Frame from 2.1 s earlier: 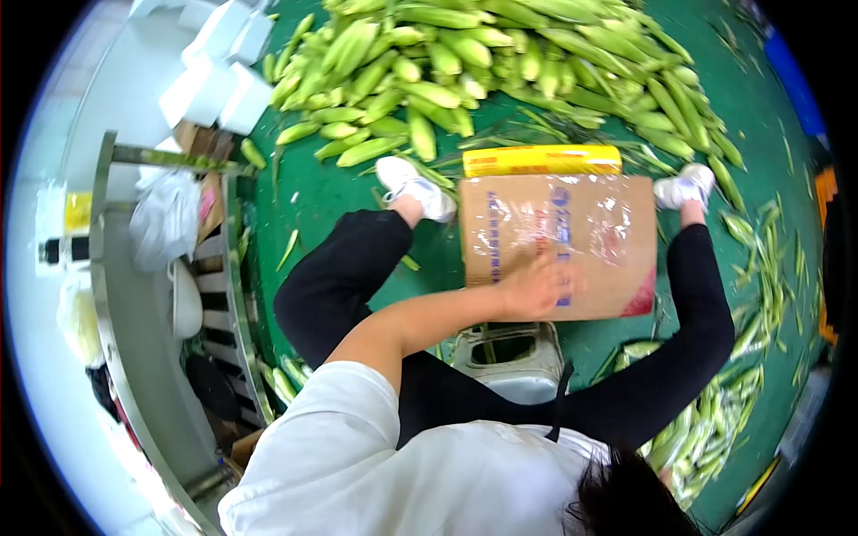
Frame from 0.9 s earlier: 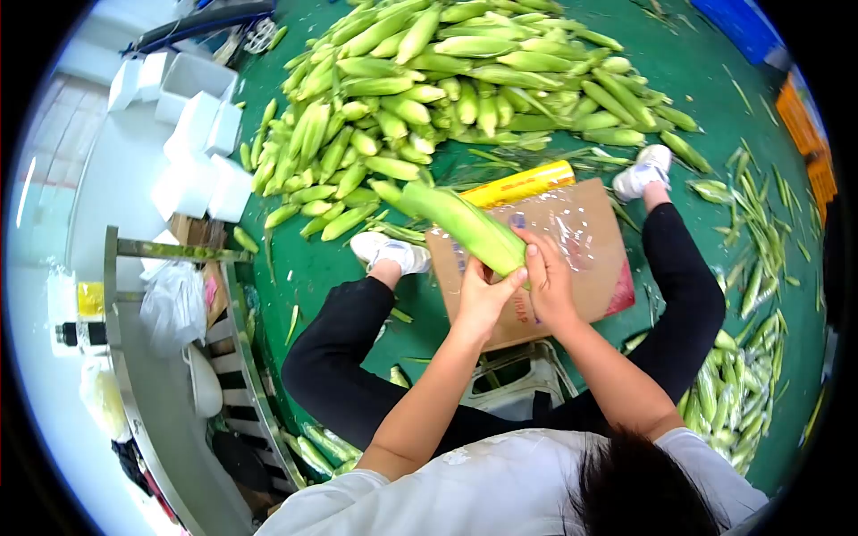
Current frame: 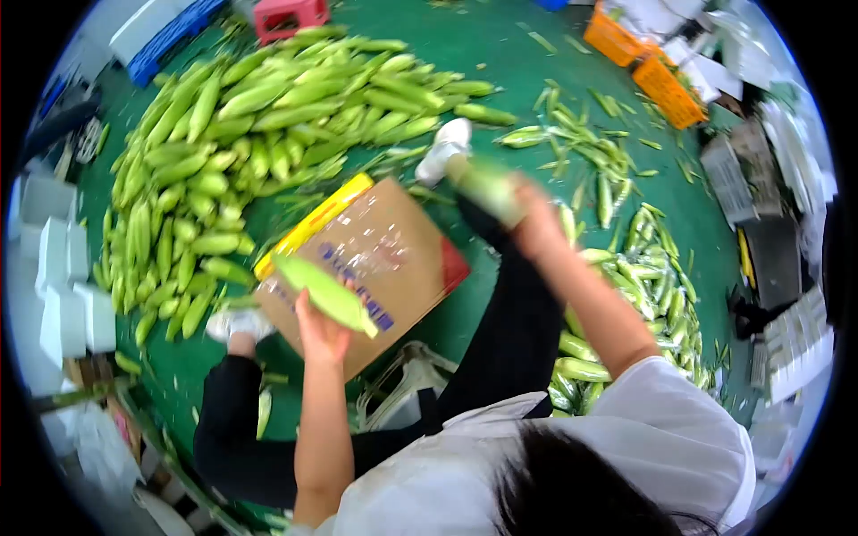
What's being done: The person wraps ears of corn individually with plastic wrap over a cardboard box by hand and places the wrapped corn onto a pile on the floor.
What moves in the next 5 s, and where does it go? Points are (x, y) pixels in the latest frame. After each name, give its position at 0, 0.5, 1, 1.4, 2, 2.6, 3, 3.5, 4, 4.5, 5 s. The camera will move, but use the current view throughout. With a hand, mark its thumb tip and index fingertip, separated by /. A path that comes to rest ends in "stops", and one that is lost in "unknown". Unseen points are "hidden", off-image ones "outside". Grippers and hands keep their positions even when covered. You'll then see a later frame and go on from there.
cardboard box: (362, 275) (362, 275) (362, 275) (362, 275) (362, 275) (362, 275) (362, 275) (362, 275) (394, 291) (378, 292) (344, 265)
yellow plastic wrap roll: (314, 225) (314, 225) (314, 225) (314, 225) (314, 225) (314, 225) (314, 225) (314, 225) (325, 237) (313, 236) (290, 221)
ear of corn: (324, 293) (321, 245) (300, 273) (313, 289) (309, 268) (381, 386) (399, 319) outside hidden hidden hidden
gray plastic stool: (406, 386) (406, 386) (406, 386) (406, 386) (406, 386) (406, 386) (406, 386) (406, 386) (406, 386) (392, 393) (411, 354)
left hand: (302, 290)/(326, 274) (330, 260)/(321, 230) (329, 326)/(324, 308) (298, 324)/(294, 324) (266, 219)/(258, 214) (362, 271)/(366, 246) (428, 364)/(400, 342) outside (295, 435)/(286, 432) (284, 308)/(279, 307) (298, 332)/(297, 332)
right hand: (516, 184)/(504, 184) (391, 257)/(406, 251) (325, 277)/(317, 248) (343, 292)/(319, 275) (316, 292)/(298, 267) (386, 401)/(376, 407) (396, 301)/(392, 284) (288, 233)/(286, 234) (437, 220)/(442, 230) (416, 238)/(409, 254) (398, 194)/(401, 215)

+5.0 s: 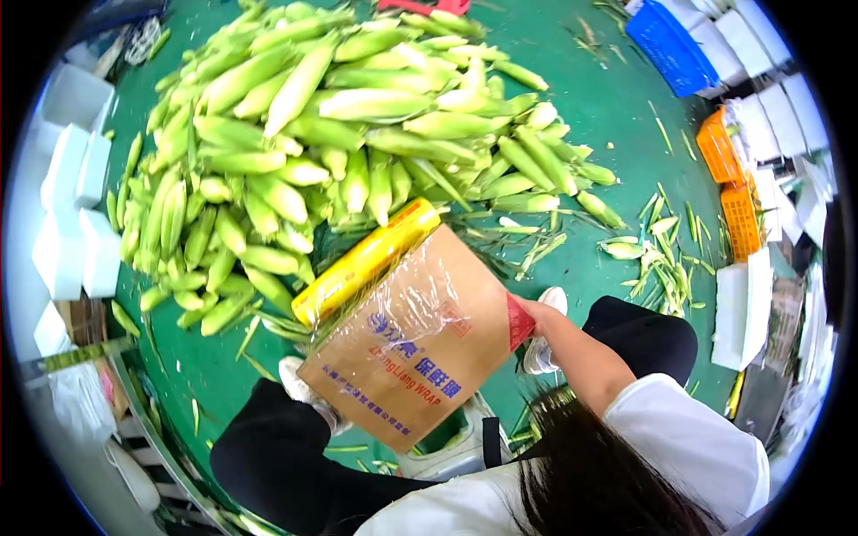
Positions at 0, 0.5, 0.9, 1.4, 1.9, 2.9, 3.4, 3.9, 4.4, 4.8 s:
ear of corn: (601, 210) (601, 210) (595, 207) (589, 213) (558, 426) (486, 372) (390, 312) (390, 316) (392, 337) (395, 337)
left hand: (348, 394)/(344, 390) (186, 485)/(177, 470) (473, 322)/(465, 288) (493, 360)/(489, 328) (515, 452)/(574, 439) (500, 412)/(496, 394) (370, 352)/(370, 318) (371, 352)/(368, 319) (400, 388)/(392, 369) (375, 392)/(370, 392)
right hand: (504, 293)/(495, 311) (663, 215)/(664, 210) (599, 208)/(613, 190) (584, 218)/(581, 179) (630, 461)/(566, 392) (734, 374)/(731, 358) (456, 332)/(461, 332) (484, 325)/(489, 317) (399, 340)/(383, 313) (409, 342)/(394, 316)

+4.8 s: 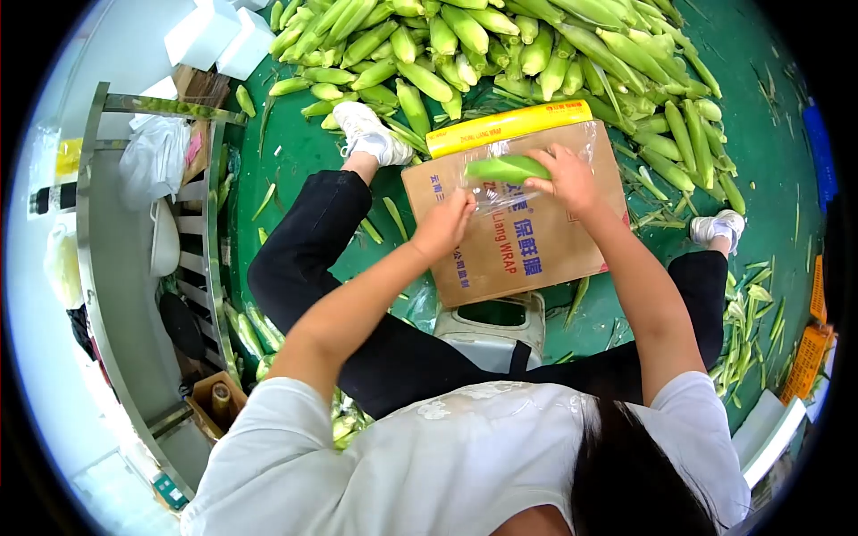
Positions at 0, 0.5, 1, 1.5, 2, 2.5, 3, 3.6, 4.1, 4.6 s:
ear of corn: (520, 169) (516, 199) (507, 235) (608, 311) (253, 402) hidden hidden hidden hidden hidden
ear of corn: (413, 107) (413, 107) (413, 107) (413, 107) (413, 107) (413, 108) (403, 74) (524, 174) (517, 239) (511, 169)
left hand: (473, 207)/(469, 205) (503, 143)/(507, 117) (560, 194)/(579, 182) (556, 276)/(565, 271) (262, 430)/(260, 424) (399, 98)/(387, 102) (400, 89)/(383, 88) (494, 225)/(491, 194) (470, 238)/(473, 232) (506, 97)/(507, 87)
right hand: (528, 185)/(528, 155) (525, 153)/(533, 132) (514, 261)/(506, 235) (611, 303)/(602, 282) (482, 144)/(469, 137) (625, 208)/(619, 205) (591, 197)/(598, 204) (511, 196)/(510, 153) (520, 254)/(511, 222) (492, 188)/(487, 163)

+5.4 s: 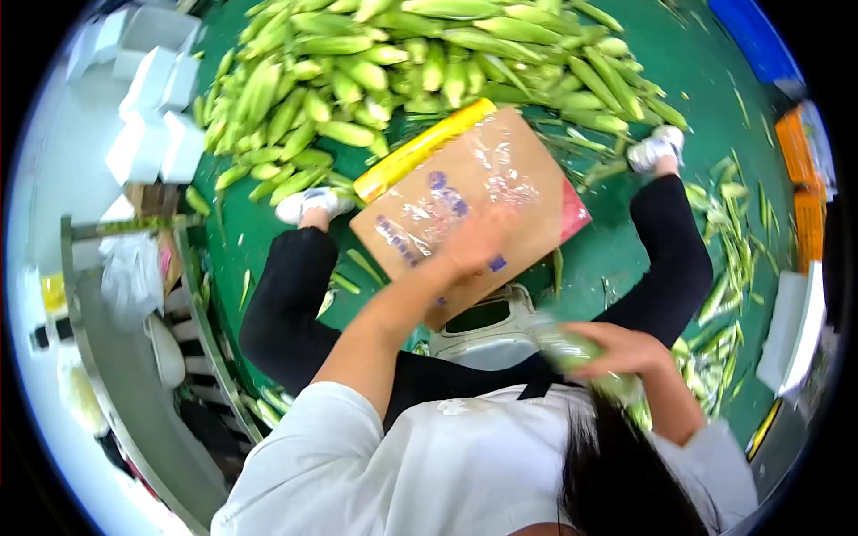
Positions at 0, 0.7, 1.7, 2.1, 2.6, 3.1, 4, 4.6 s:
ear of corn: hidden (362, 68) (433, 199) (458, 239) (459, 208) (543, 331) (629, 487) hidden
left hand: (501, 240)/(514, 219) (372, 57)/(372, 71) (423, 245)/(418, 241) (445, 224)/(435, 215) (474, 160)/(481, 147) (495, 215)/(513, 193) (563, 239)/(560, 215) (542, 258)/(554, 238)
right hand: (573, 380)/(555, 332) (699, 270)/(708, 253) (438, 212)/(419, 188) (455, 233)/(449, 215) (441, 234)/(423, 207) (525, 329)/(493, 325) (646, 444)/(643, 451) (604, 99)/(617, 103)

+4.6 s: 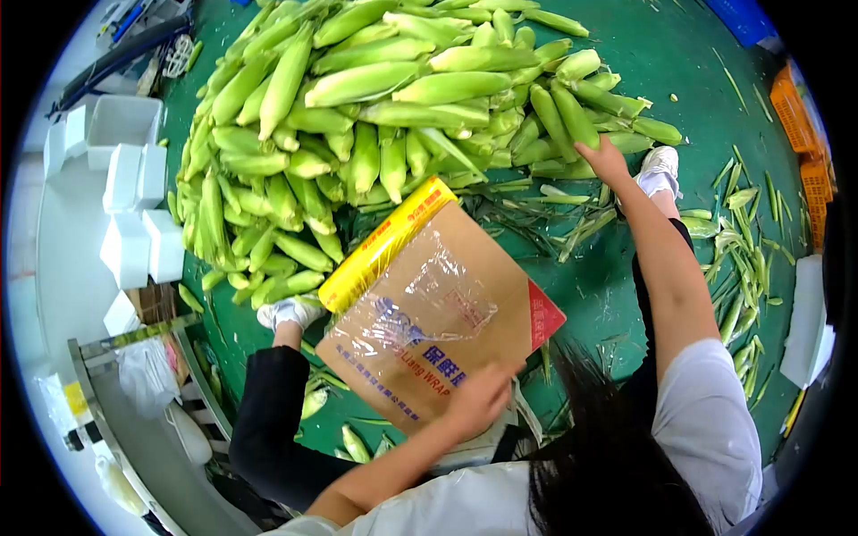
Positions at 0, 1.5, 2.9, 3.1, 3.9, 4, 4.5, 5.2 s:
ear of corn: (575, 118) (384, 320) (405, 330) (408, 371) (600, 442) (626, 479) (693, 359) hidden
left hand: (502, 389)/(514, 367) (338, 335)/(348, 327) (331, 290)/(336, 274) (424, 295)/(429, 272) (572, 500)/(569, 475) (586, 529)/(588, 510) (482, 357)/(469, 329) (547, 374)/(560, 360)
right hand: (577, 147)/(595, 143) (484, 306)/(490, 302) (406, 356)/(377, 337) (423, 392)/(409, 364) (632, 471)/(634, 416) (685, 467)/(691, 415) (694, 356)/(696, 349) (673, 147)/(669, 131)

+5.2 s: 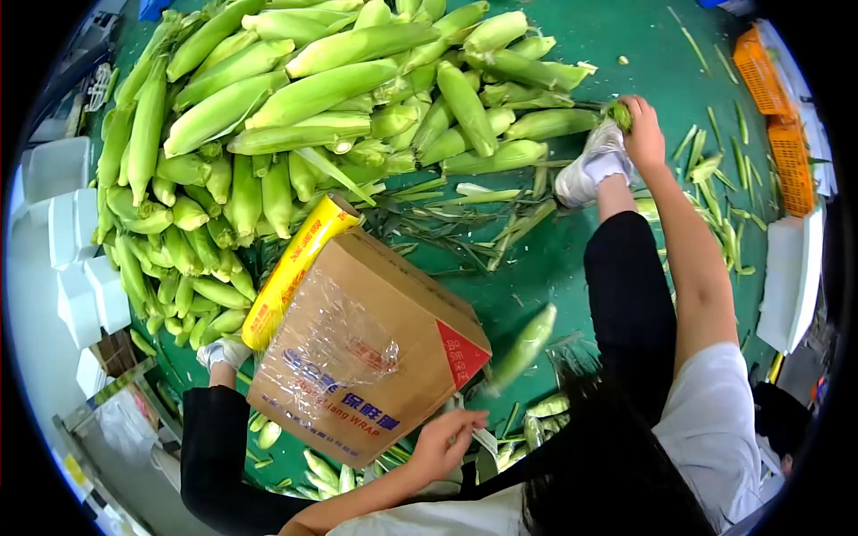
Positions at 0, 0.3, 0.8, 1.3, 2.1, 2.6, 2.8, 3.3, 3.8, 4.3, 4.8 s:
ear of corn: (619, 115) (463, 389) (358, 455) (297, 376) (315, 369) (297, 384) (289, 385) (339, 415) (317, 371) (429, 535) (570, 523)
left hand: (469, 426)/(482, 411) (409, 411)/(479, 382) (314, 482)/(331, 442) (321, 398)/(280, 373) (317, 401)/(289, 372) (306, 428)/(282, 418) (300, 436)/(294, 432) (318, 411)/(308, 399) (288, 345)/(296, 321) (352, 391)/(356, 369) outside
right hand: (626, 125)/(620, 105) (546, 441)/(519, 453) (397, 514)/(403, 506) (636, 294)/(637, 290) (387, 354)/(418, 342) (292, 398)/(265, 375) (307, 400)/(269, 390) (329, 418)/(308, 405) (316, 401)/(279, 386) outside/(409, 534) outside/(638, 482)

